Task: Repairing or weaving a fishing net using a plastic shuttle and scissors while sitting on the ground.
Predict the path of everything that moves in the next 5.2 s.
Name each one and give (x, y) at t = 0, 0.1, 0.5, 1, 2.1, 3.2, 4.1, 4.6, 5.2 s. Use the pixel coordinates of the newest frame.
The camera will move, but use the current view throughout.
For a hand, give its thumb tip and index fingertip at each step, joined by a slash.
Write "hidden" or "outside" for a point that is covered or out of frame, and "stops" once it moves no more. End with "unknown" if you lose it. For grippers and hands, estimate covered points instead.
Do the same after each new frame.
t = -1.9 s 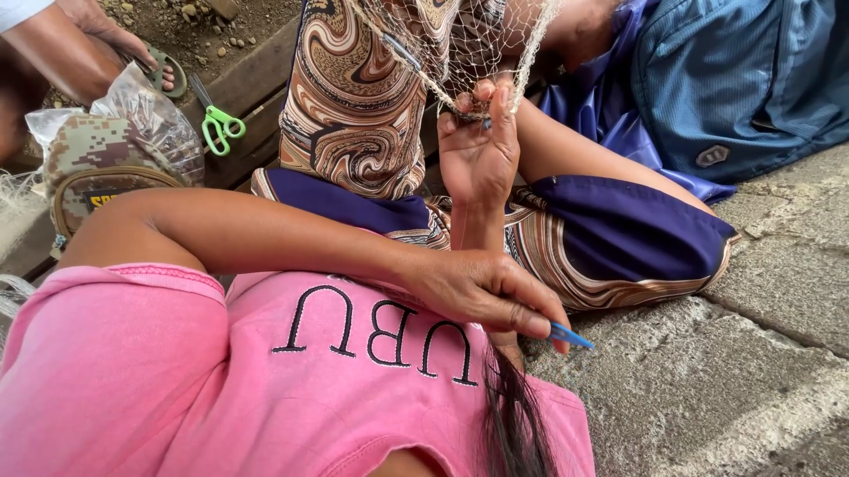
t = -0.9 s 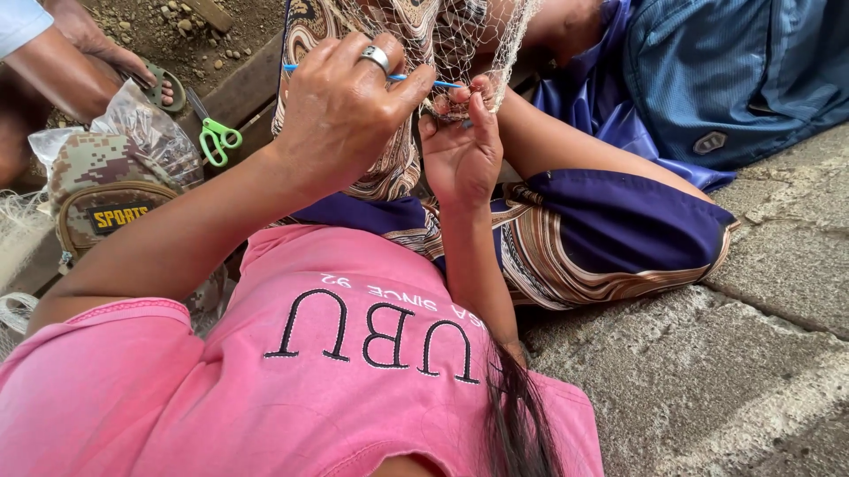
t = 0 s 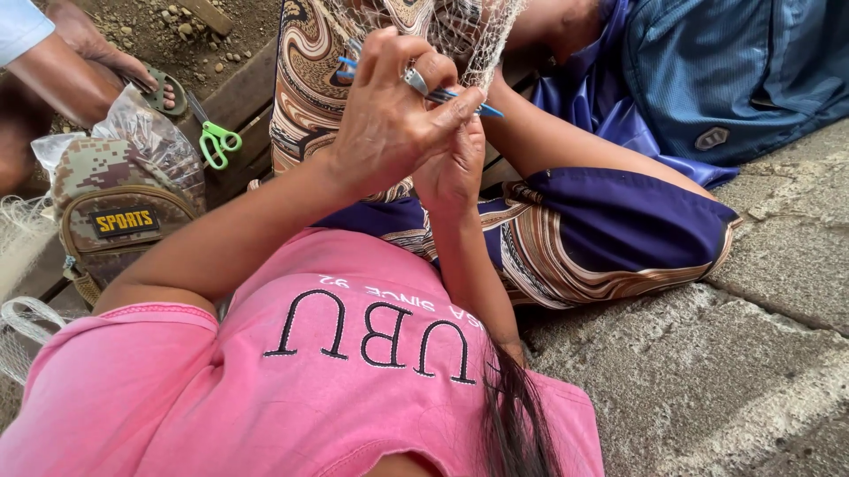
blue plastic netting shuttle: (424, 90) (431, 83) (417, 78) (455, 167) (362, 122) (234, 71) (373, 231) (379, 238) (407, 209)
white fishing net: (444, 33) (441, 27) (443, 23) (429, 43) (428, 36) (430, 42) (413, 46) (410, 43) (417, 34)
left hand: (472, 91)/(485, 83) (458, 120)/(484, 89) (477, 82)/(464, 92) (469, 237)/(482, 233) (384, 85)/(366, 31) (223, 98)/(241, 63) (359, 241)/(390, 221) (347, 246)/(395, 224) (393, 217)/(440, 201)
right hand: (458, 117)/(448, 87) (456, 113)/(453, 86) (446, 105)/(450, 96) (443, 100)/(444, 90) (443, 95)/(451, 90) (442, 96)/(447, 91) (427, 102)/(424, 91) (413, 88)/(414, 87) (425, 76)/(419, 80)

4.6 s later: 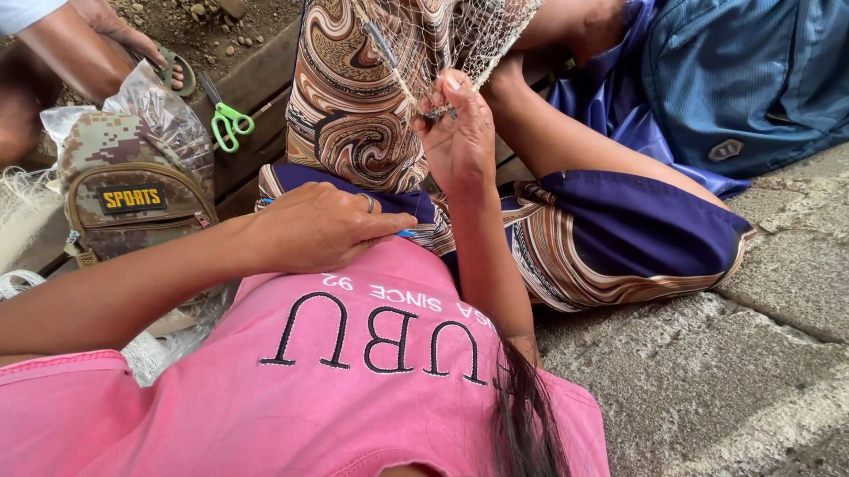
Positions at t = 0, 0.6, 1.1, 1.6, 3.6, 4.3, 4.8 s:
blue plastic netting shuttle: (398, 233) (440, 206) (486, 60) (507, 57) hidden hidden hidden
white fishing net: (444, 40) (453, 32) (487, 17) (495, 13) (501, 56) (505, 81) (542, 34)
left hand: (367, 239)/(414, 220) (426, 213)/(472, 199) (480, 68)/(524, 64) (503, 63)/(544, 79) unknown
right hand: (444, 86)/(444, 84) (458, 74)/(451, 78) (459, 93)/(475, 66) (461, 89)/(472, 80) (484, 88)/(488, 81) (479, 97)/(481, 106) (474, 107)/(499, 83)

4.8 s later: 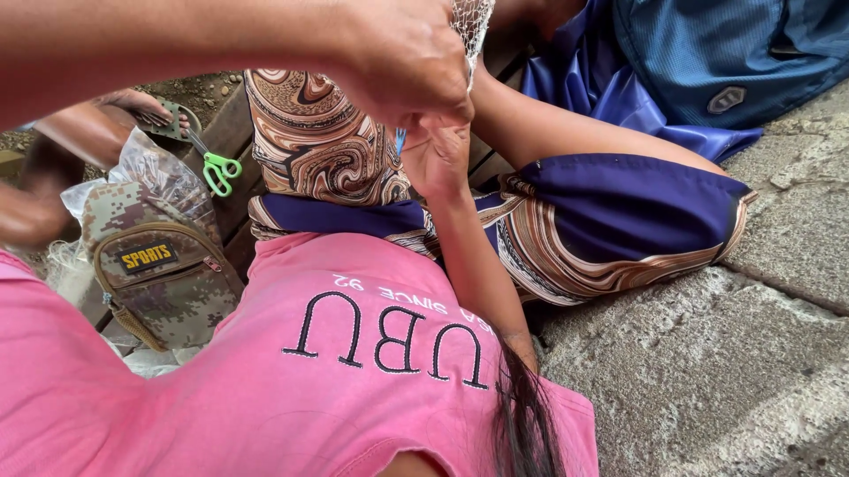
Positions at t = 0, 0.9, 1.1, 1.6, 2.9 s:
blue plastic netting shuttle: hidden (491, 351) (519, 382) (533, 348) (384, 90)
white fishing net: (468, 27) (394, 40) (387, 43) (390, 49) (435, 43)
right hand: (417, 115)/(435, 86) (427, 83)/(430, 79) (424, 86)/(426, 81) (417, 102)/(427, 80) (401, 125)/(408, 94)

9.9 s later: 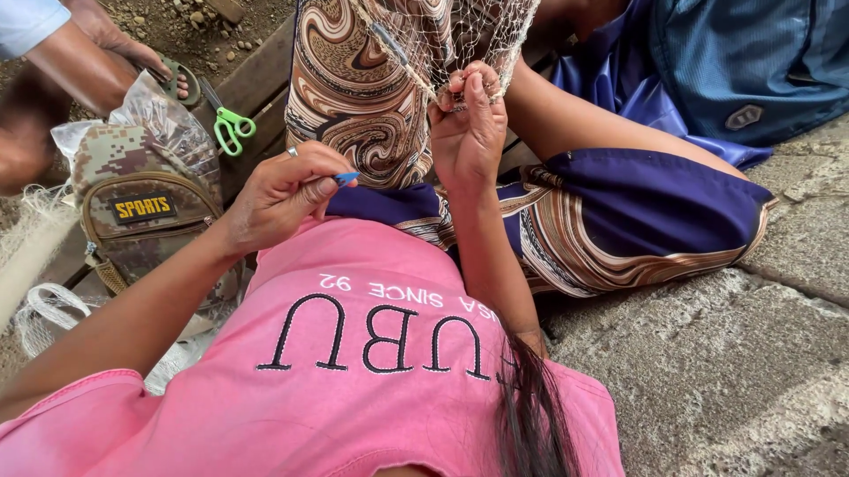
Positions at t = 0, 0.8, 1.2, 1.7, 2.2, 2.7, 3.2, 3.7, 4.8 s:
blue plastic netting shuttle: (340, 179) (358, 211) (359, 200) (409, 224) (498, 204) (437, 94) (445, 99) (489, 95) hidden
left hand: (331, 185)/(352, 178) (349, 216)/(377, 198) (350, 208)/(377, 184) (399, 227)/(430, 207) (499, 215)/(527, 174) (413, 98)/(427, 89) (417, 111)/(449, 88) (478, 104)/(506, 77) unknown
right hand: (472, 80)/(471, 75) (470, 81)/(468, 78) (475, 82)/(473, 79) (459, 94)/(476, 81) (473, 106)/(493, 86) (493, 90)/(488, 85) (496, 94)/(489, 88) (479, 111)/(482, 82) (449, 101)/(448, 84)

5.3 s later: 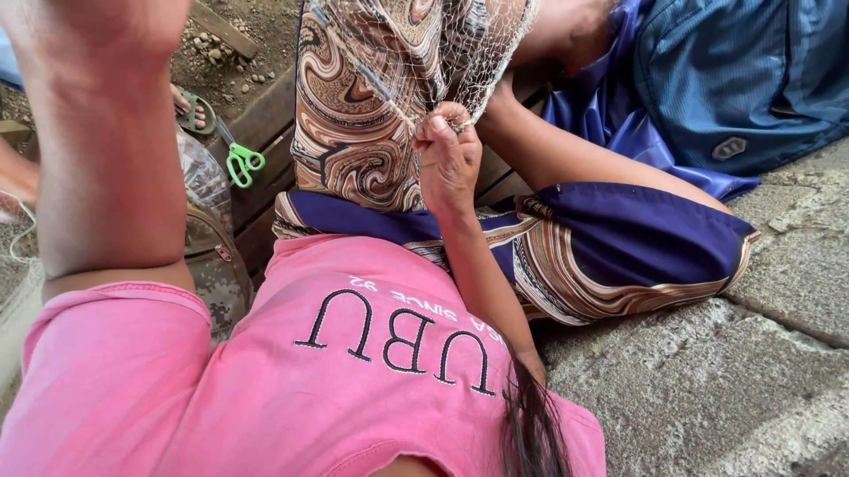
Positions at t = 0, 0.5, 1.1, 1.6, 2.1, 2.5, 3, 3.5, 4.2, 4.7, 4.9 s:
blue plastic netting shuttle: hidden hidden (461, 72) outside outside outside outside outside outside outside outside
white fishing net: (431, 56) (428, 25) outside outside outside outside outside outside outside outside outside
green-handled scissors: (236, 151) (236, 151) (236, 151) (240, 143) (238, 154) (241, 154) (246, 159) (254, 158) (225, 117) (375, 80) (373, 77)
right hand: (436, 118)/(437, 111) (430, 83)/(409, 84) (414, 71)/(404, 60) outside outside outside outside outside outside outside outside

